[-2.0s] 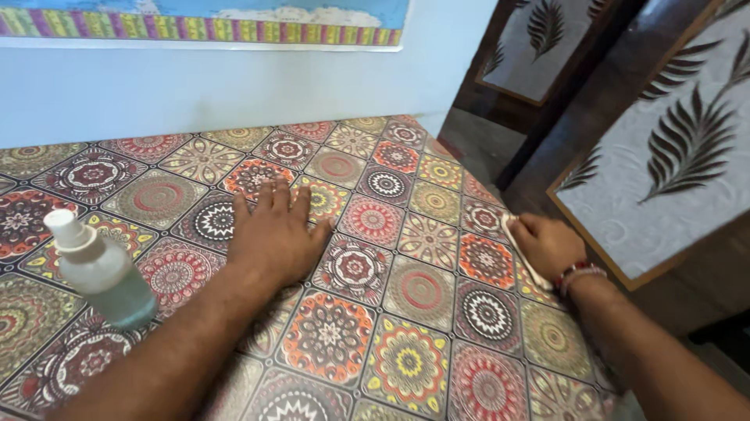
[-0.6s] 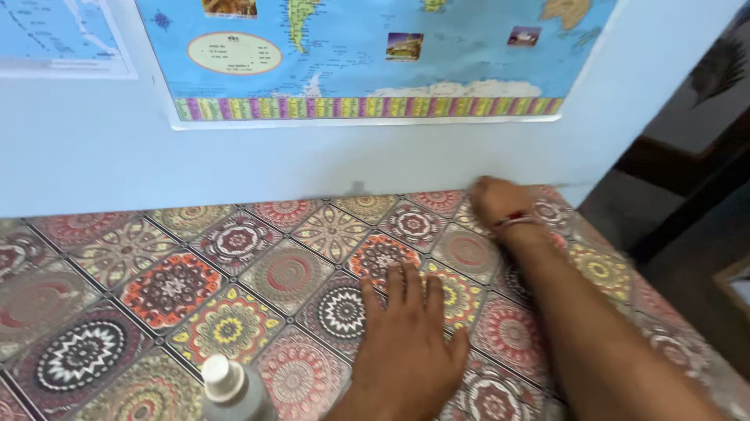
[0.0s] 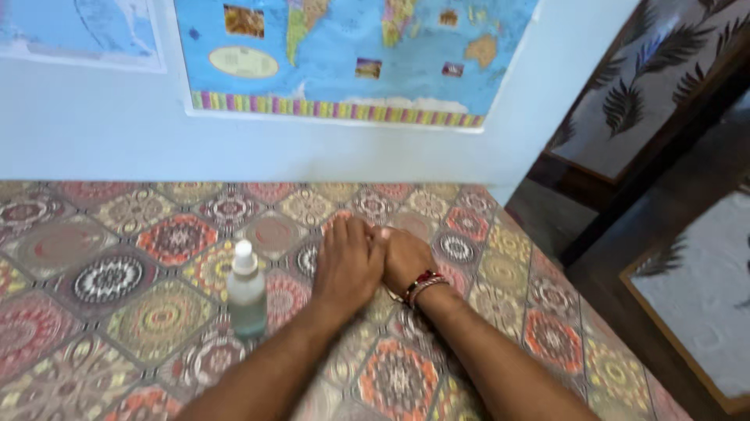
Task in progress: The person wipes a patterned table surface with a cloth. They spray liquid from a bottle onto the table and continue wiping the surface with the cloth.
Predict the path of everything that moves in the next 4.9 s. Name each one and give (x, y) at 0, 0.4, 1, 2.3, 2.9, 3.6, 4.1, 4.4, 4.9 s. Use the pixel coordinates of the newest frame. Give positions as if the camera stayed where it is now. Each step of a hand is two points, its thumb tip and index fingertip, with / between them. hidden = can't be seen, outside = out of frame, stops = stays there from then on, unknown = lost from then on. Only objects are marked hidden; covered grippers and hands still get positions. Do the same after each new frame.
small white cloth: (394, 294) (402, 398) outside (491, 215) (440, 192) (402, 222) (487, 228) (489, 205) (439, 204)
left hand: (385, 231)/(365, 227) (404, 276)/(396, 241) (410, 280)/(399, 240) (417, 285)/(403, 245) (415, 286)/(400, 246) (411, 290)/(399, 250) (411, 288)/(398, 248) (425, 280)/(413, 231) (418, 287)/(401, 250)
right hand: (369, 241)/(371, 240) (403, 411)/(420, 413) (606, 410)/(618, 420) (488, 202)/(492, 206) (440, 178)/(443, 183) (397, 208)/(404, 215) (481, 214)/(484, 220) (490, 200)/(494, 204) (453, 184)/(457, 186)

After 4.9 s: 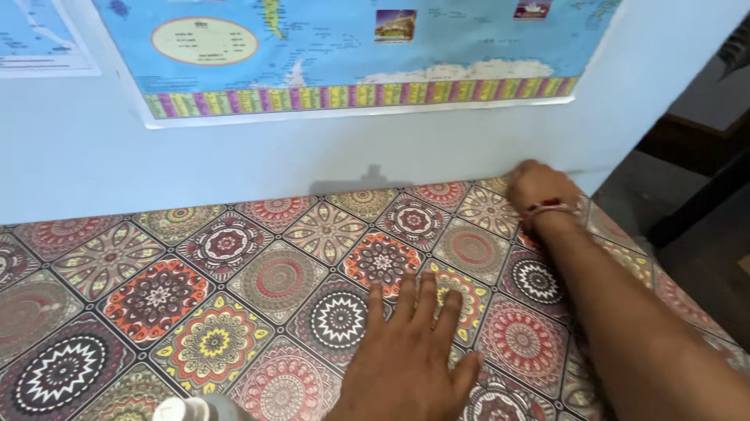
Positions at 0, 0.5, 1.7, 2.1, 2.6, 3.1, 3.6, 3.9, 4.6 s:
small white cloth: (494, 205) (414, 212) (598, 247) (522, 184) (411, 229) (469, 403) (667, 331) (624, 258) (455, 286)
left hand: (475, 352)/(446, 288) (456, 329)/(436, 284) (468, 337)/(446, 274) (471, 330)/(449, 268) (438, 314)/(413, 250) (446, 325)/(433, 262) (457, 337)/(439, 274) (470, 338)/(451, 277) (475, 327)/(460, 266)
right hand: (512, 174)/(517, 175) (416, 206)/(425, 209) (598, 233)/(599, 235) (528, 182)/(531, 185) (421, 233)/(423, 231) (485, 409)/(485, 404) (677, 322)/(671, 319) (627, 252)/(627, 254) (463, 289)/(462, 285)

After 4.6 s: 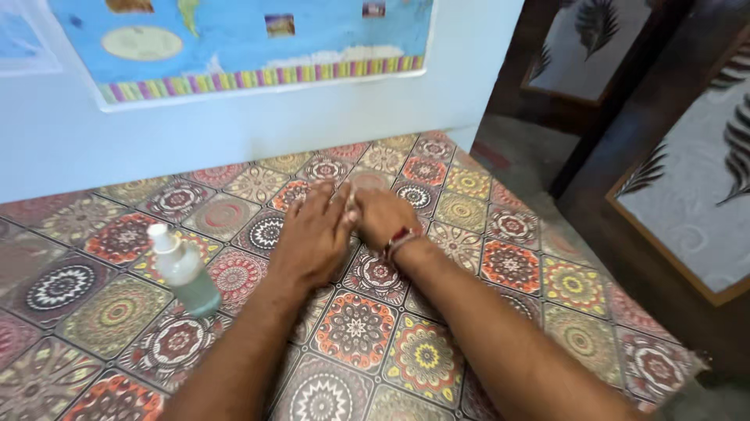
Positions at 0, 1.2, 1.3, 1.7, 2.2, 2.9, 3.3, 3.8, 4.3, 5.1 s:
small white cloth: (353, 206) (533, 237) (523, 216) (463, 171) (379, 231) (478, 350) (569, 283) (489, 210) (512, 258) (569, 370)
left hand: (352, 214)/(345, 182) (387, 300)/(367, 247) (389, 301)/(368, 247) (391, 297)/(371, 248) (386, 287)/(370, 234) (459, 365)/(441, 306) (465, 335)/(443, 273) (457, 322)/(433, 261) (415, 270)/(384, 220) (444, 317)/(424, 267)
right hand: (356, 204)/(360, 206) (534, 224)/(537, 227) (527, 210)/(530, 211) (467, 172)/(474, 175) (381, 239)/(387, 240) (485, 356)/(493, 354) (569, 281)/(576, 283) (496, 212)/(497, 212) (403, 308)/(408, 304) (569, 361)/(585, 365)

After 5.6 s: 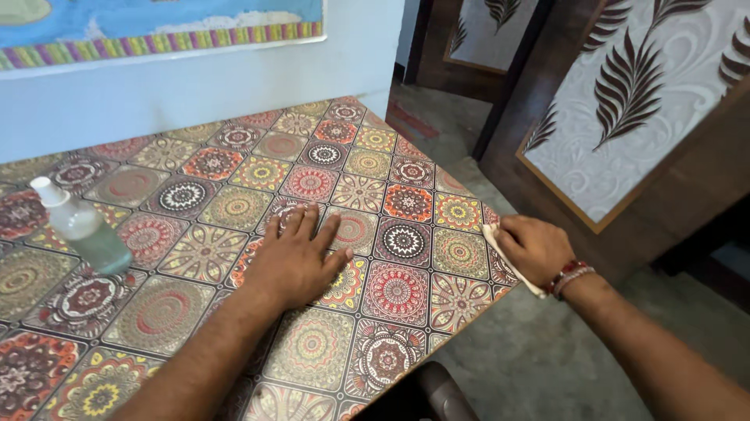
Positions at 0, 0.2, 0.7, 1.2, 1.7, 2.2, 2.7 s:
small white cloth: (502, 253) (496, 241) (426, 174) (375, 128) (279, 119) (267, 186) (307, 312)
left hand: (346, 249)/(333, 212) (348, 253)/(334, 214) (348, 254)/(334, 216) (356, 246)/(345, 233) (362, 242)/(351, 232) (336, 287)/(329, 248) (184, 397)/(162, 323)
right hand: (500, 233)/(505, 236) (492, 219)/(494, 224) (423, 157)/(427, 162) (373, 111)/(380, 117) (285, 112)/(288, 116) (272, 181)/(282, 183) (299, 298)/(317, 298)

